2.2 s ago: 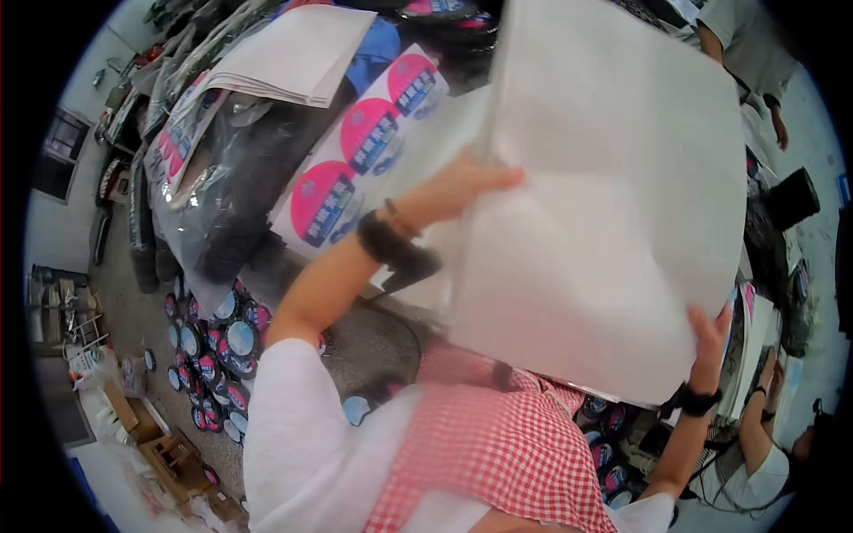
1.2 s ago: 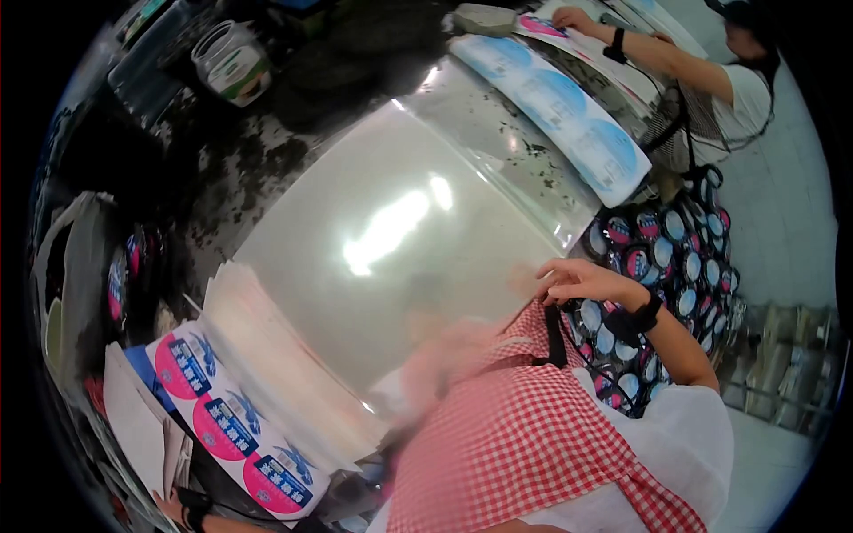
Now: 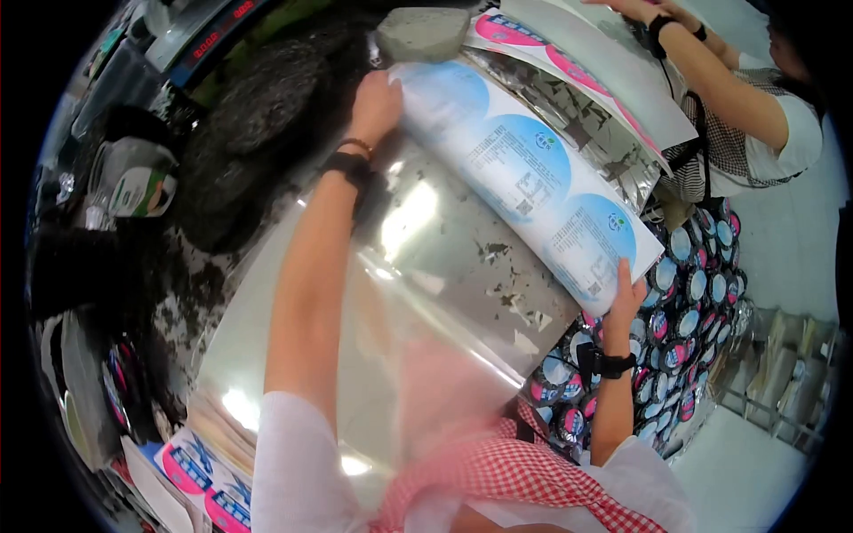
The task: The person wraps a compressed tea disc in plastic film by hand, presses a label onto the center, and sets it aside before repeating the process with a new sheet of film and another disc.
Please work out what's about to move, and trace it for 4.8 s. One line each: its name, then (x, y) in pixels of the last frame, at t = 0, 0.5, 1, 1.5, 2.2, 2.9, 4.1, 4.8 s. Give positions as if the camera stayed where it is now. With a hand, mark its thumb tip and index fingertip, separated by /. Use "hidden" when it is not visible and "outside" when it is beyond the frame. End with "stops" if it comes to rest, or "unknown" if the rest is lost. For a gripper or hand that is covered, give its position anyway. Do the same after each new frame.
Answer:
stack of blue label sheets: (520, 173) (514, 166) (511, 175) (510, 205) (548, 217) (527, 219) (515, 200) (493, 185)
grey stone block: (424, 33) (424, 33) (424, 33) (424, 33) (424, 33) (424, 33) (424, 33) (391, 35)
left hand: (398, 81)/(386, 75) (393, 81)/(378, 77) (389, 89)/(378, 78) (376, 160)/(354, 151) (364, 142)/(367, 135) (387, 137)/(368, 128) (500, 168)/(488, 139) (493, 167)/(481, 138)
right hand: (624, 263)/(619, 254) (625, 255)/(619, 249) (630, 256)/(621, 254) (640, 284)/(631, 279) (638, 311)/(641, 295) (630, 285)/(627, 279) (466, 90)/(478, 79) (445, 43)/(425, 19)

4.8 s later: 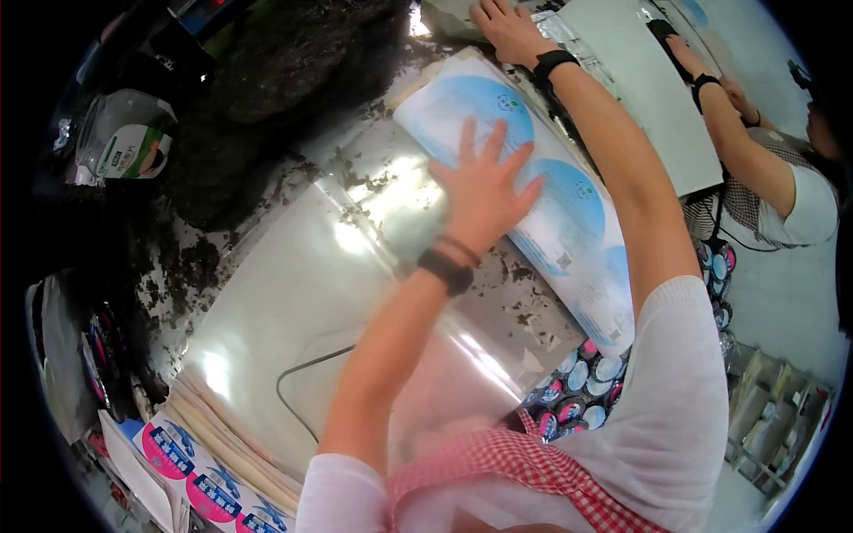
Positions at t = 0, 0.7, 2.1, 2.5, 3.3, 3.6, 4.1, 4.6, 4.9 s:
stack of blue label sheets: (540, 207) (556, 211) stops
grey stone block: (456, 16) (501, 32) (506, 36) (487, 37) (489, 23) stops
left hand: (537, 182)/(529, 149) (542, 177)/(534, 143) (522, 83)/(488, 25) (473, 29)/(417, 21) (460, 7)/outside (463, 20)/(434, 10) (534, 183)/(549, 143) (569, 230)/(579, 199) (571, 240)/(582, 213)
right hand: (502, 35)/(486, 5) (500, 73)/(500, 53) (591, 142)/(609, 105) (572, 132)/(587, 87) (572, 131)/(581, 91) (573, 129)/(581, 91) (630, 107)/(613, 84) (634, 193)/(652, 149) (602, 348)/(613, 301)

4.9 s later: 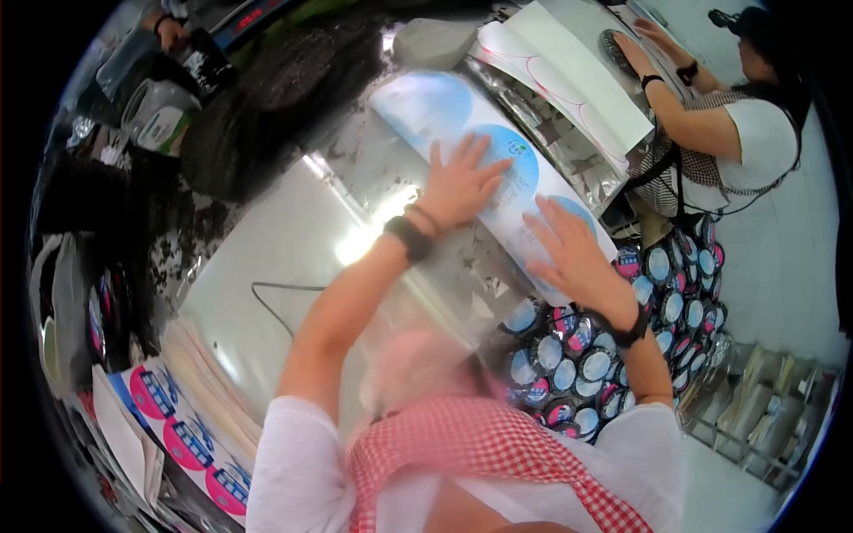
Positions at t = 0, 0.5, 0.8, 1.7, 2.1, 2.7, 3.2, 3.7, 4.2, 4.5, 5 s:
dark compressed tea disc: hidden hidden hidden (277, 345) (281, 337) (283, 346) (283, 350) (273, 333) (269, 325) (267, 328) (269, 332)
clear plastic film sheet: (313, 286) (313, 286) (313, 286) (313, 286) (313, 286) (316, 374) (298, 350) (285, 314) (276, 303) stops
left hand: (495, 184)/(505, 164) (343, 490)/(338, 471) (311, 470)/(308, 451) (251, 369)/(236, 355) (269, 351)/(238, 346) (323, 443)/(317, 436) (285, 391)/(271, 392) (296, 348)/(268, 335) (294, 346)/(281, 332) (280, 350)/(265, 336) (281, 343)/(262, 330)
right hand: (529, 268)/(528, 219) (410, 372)/(390, 339) (252, 239)/(220, 234) (326, 354)/(309, 312) (298, 368)/(279, 338) (312, 369)/(291, 348) (319, 375)/(329, 365) (311, 351)/(297, 329) (295, 339)/(287, 322) (292, 334)/(277, 318) (281, 338)/(262, 317)

